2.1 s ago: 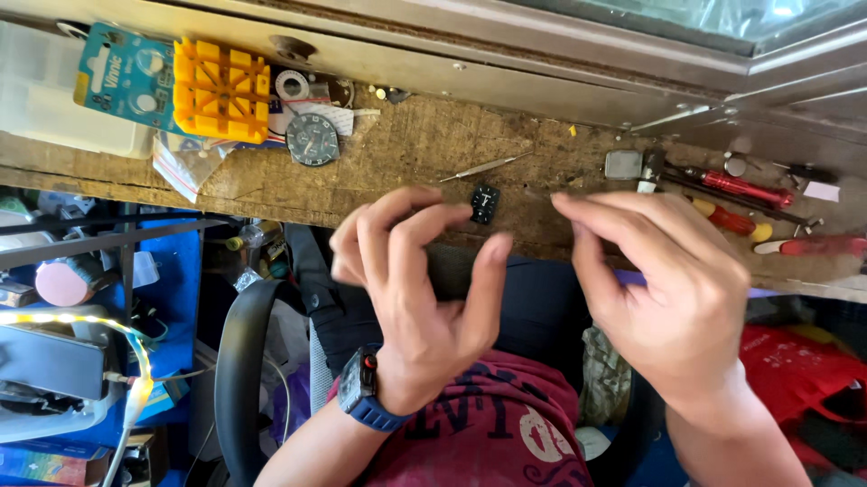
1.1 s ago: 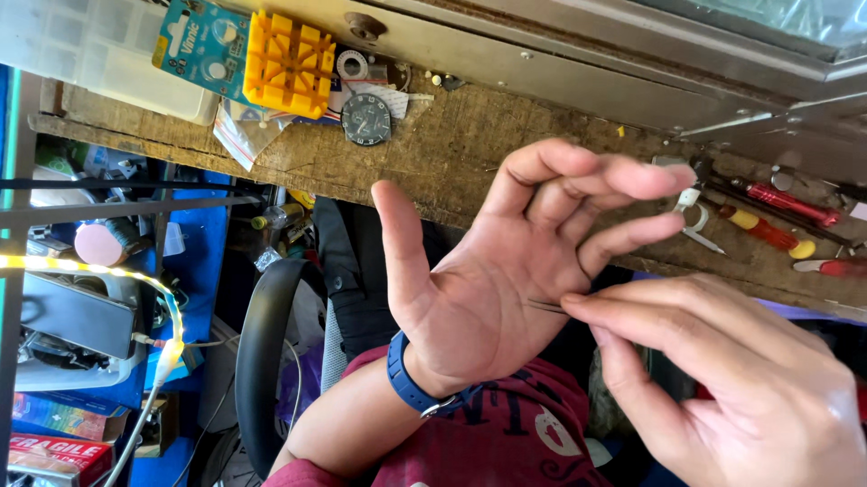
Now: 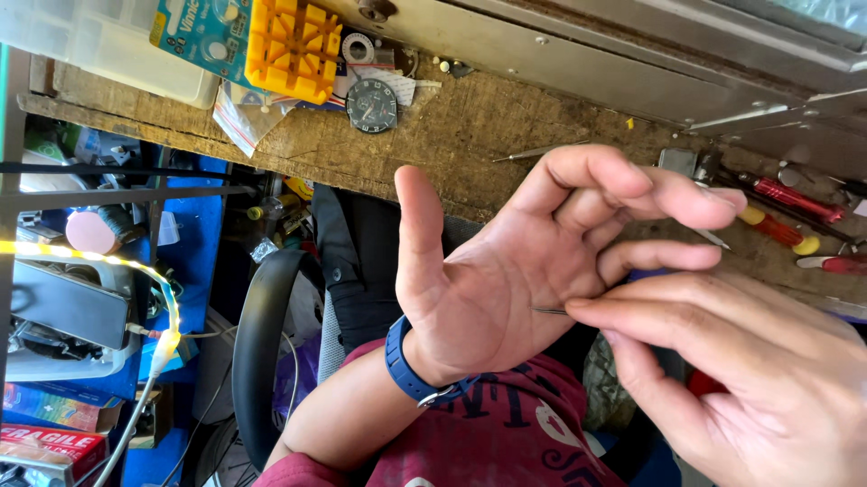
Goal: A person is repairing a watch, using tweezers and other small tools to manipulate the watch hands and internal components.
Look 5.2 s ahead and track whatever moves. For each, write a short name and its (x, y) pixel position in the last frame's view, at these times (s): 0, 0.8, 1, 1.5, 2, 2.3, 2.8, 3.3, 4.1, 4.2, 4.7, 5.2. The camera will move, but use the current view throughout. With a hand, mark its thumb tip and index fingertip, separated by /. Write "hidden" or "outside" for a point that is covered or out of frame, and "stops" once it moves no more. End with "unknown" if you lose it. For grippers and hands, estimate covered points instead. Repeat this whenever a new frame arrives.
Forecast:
metal tweezers: (555, 311) (561, 237) (562, 221) (565, 185) stops
left hand: (401, 176)/(636, 199) (487, 180)/(480, 177) (504, 198)/(503, 183) (514, 188)/(523, 177) (513, 190)/(529, 181) (514, 190)/(531, 178) (514, 189)/(535, 178) (511, 190)/(537, 177) (512, 190)/(537, 177) (511, 188)/(537, 178) (502, 202)/(545, 190) (504, 201)/(544, 196)
right hand: (607, 307)/(576, 300) (642, 205)/(601, 197) (617, 201)/(584, 188) (593, 214)/(577, 187) (590, 202)/(574, 188) (591, 204)/(574, 187) (591, 200)/(572, 188) (590, 203)/(574, 186) stops

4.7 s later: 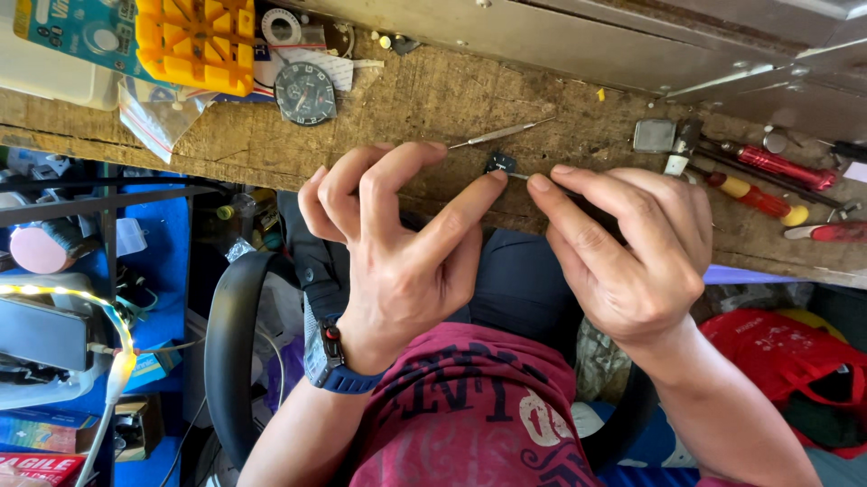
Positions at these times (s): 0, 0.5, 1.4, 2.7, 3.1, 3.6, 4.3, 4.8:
metal tweezers: (522, 176) (521, 177) hidden (520, 185) (516, 183) (557, 180) (618, 174) (618, 174)
small black rectangular watch dial: (499, 170) (498, 173) (497, 176) (500, 173) (500, 174) (502, 175) (554, 205) (558, 195)
left hand: (458, 201)/(503, 185) (460, 200)/(503, 191) (500, 202)/(484, 161) (501, 196)/(486, 166) (501, 196)/(487, 166) (522, 203)/(492, 172) (579, 229)/(565, 208) (584, 233)/(582, 210)
right hand: (555, 203)/(535, 180) (553, 202)/(536, 180) (592, 169)/(577, 167) (554, 192)/(533, 190) (559, 191)/(532, 187) (646, 179)/(629, 166) (796, 237)/(807, 216) (757, 230)/(750, 219)

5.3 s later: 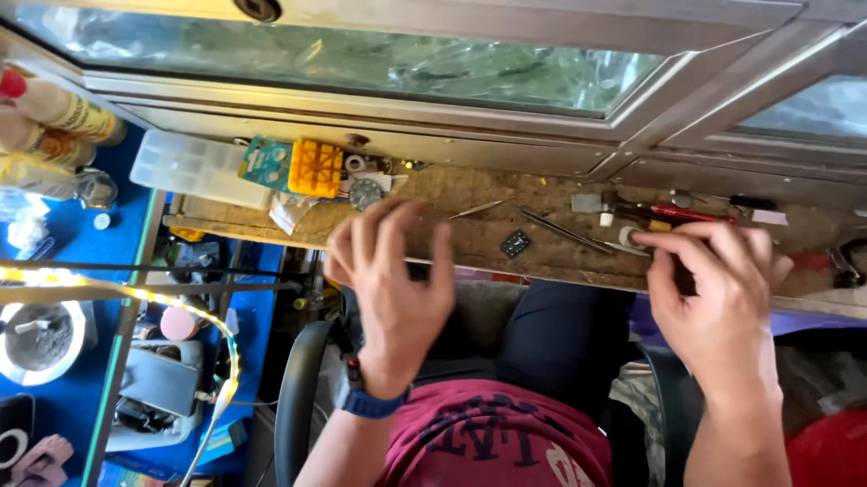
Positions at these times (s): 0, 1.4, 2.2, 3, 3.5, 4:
wristwatch with steel bracelet: (849, 261) (849, 261) outside (588, 329) (528, 290) (516, 356)
left hand: (443, 228)/(426, 210) (457, 266)/(437, 231) (467, 264)/(456, 240) (566, 356)/(577, 307) (498, 303)/(519, 274) (474, 300)/(519, 322)
right hand: (667, 247)/(639, 241) outside (858, 266)/outside (660, 331)/(637, 329) (560, 310)/(549, 284) (541, 331)/(499, 331)

